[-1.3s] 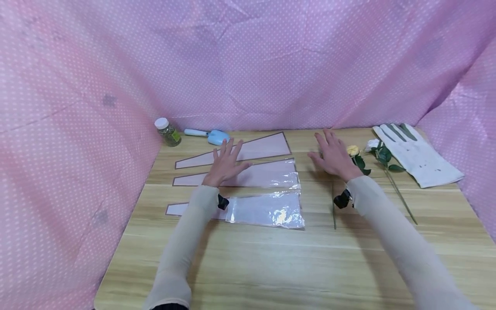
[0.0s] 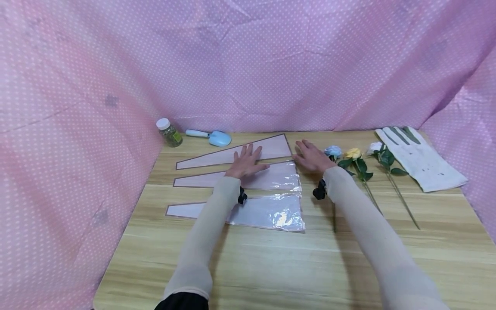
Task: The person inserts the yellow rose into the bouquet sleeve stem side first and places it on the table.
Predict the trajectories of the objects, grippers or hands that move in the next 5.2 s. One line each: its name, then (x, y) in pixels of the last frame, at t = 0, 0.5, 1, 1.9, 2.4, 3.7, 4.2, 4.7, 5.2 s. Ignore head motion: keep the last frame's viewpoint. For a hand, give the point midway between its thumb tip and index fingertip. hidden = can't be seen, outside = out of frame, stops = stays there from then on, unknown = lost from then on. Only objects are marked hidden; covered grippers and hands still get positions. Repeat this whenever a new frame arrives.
pink tapered bouquet sleeve: (236, 153) (236, 153) (236, 153) (232, 152) (230, 151) (230, 152) (229, 151) (226, 152) (225, 153)
right hand: (295, 148) (295, 149) (294, 149) (292, 145) (287, 143) (283, 133) (280, 132) (273, 133) (273, 137)

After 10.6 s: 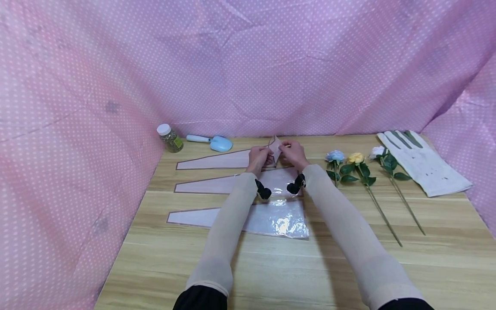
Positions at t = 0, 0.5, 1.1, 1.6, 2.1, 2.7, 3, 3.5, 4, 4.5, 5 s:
right hand: (279, 146) (279, 147) (281, 148) (283, 149) (281, 148) (286, 142) (299, 136) (328, 147) (340, 164) (344, 176) (341, 184)

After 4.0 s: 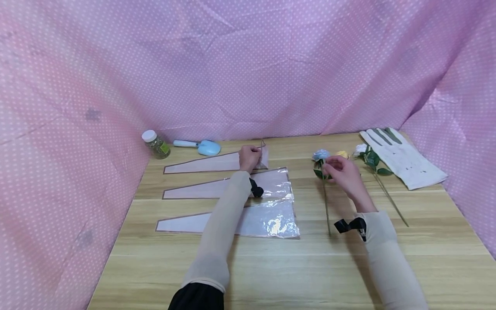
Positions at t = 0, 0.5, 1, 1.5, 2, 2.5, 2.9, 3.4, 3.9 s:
blue rose: (324, 183) (324, 183) (324, 183) (324, 183) (325, 183) (325, 183) (326, 182) (324, 174) (327, 161)
right hand: (325, 162) (330, 174) (328, 182) (326, 189) (324, 197) (326, 196) (327, 194) (324, 185) (325, 173)

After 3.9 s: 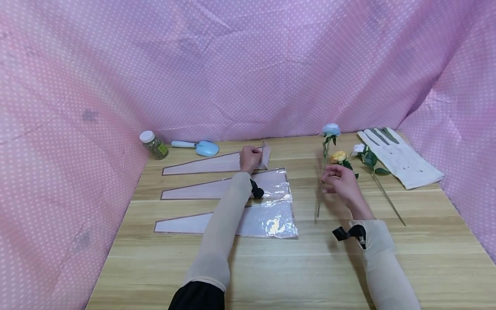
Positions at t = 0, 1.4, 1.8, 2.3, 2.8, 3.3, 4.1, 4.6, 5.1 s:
blue rose: (324, 162) (331, 132) (327, 129) (312, 129) (302, 128) (306, 134) (298, 140) stops
right hand: (323, 173) (321, 137) (317, 132) (304, 130) (294, 131) (296, 137) stops

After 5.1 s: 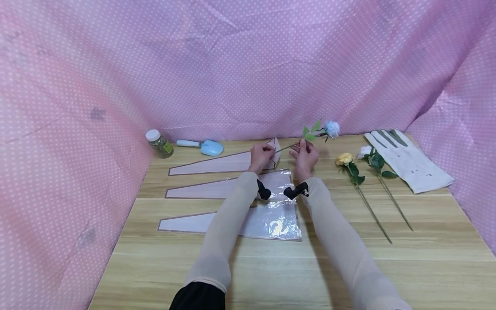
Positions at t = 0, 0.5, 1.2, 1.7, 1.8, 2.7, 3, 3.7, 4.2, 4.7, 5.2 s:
blue rose: (302, 142) (295, 144) (291, 147) (289, 145) (289, 145) (282, 148) (283, 148) (282, 148) (279, 149) stops
left hand: (273, 151) (274, 150) (275, 149) (274, 149) (274, 149) (277, 149) (277, 148) (278, 148) (280, 147) stops
right hand: (300, 139) (295, 141) (293, 143) (295, 142) (296, 141) (292, 145) (292, 145) (294, 144) (290, 147) (294, 145) (290, 148)

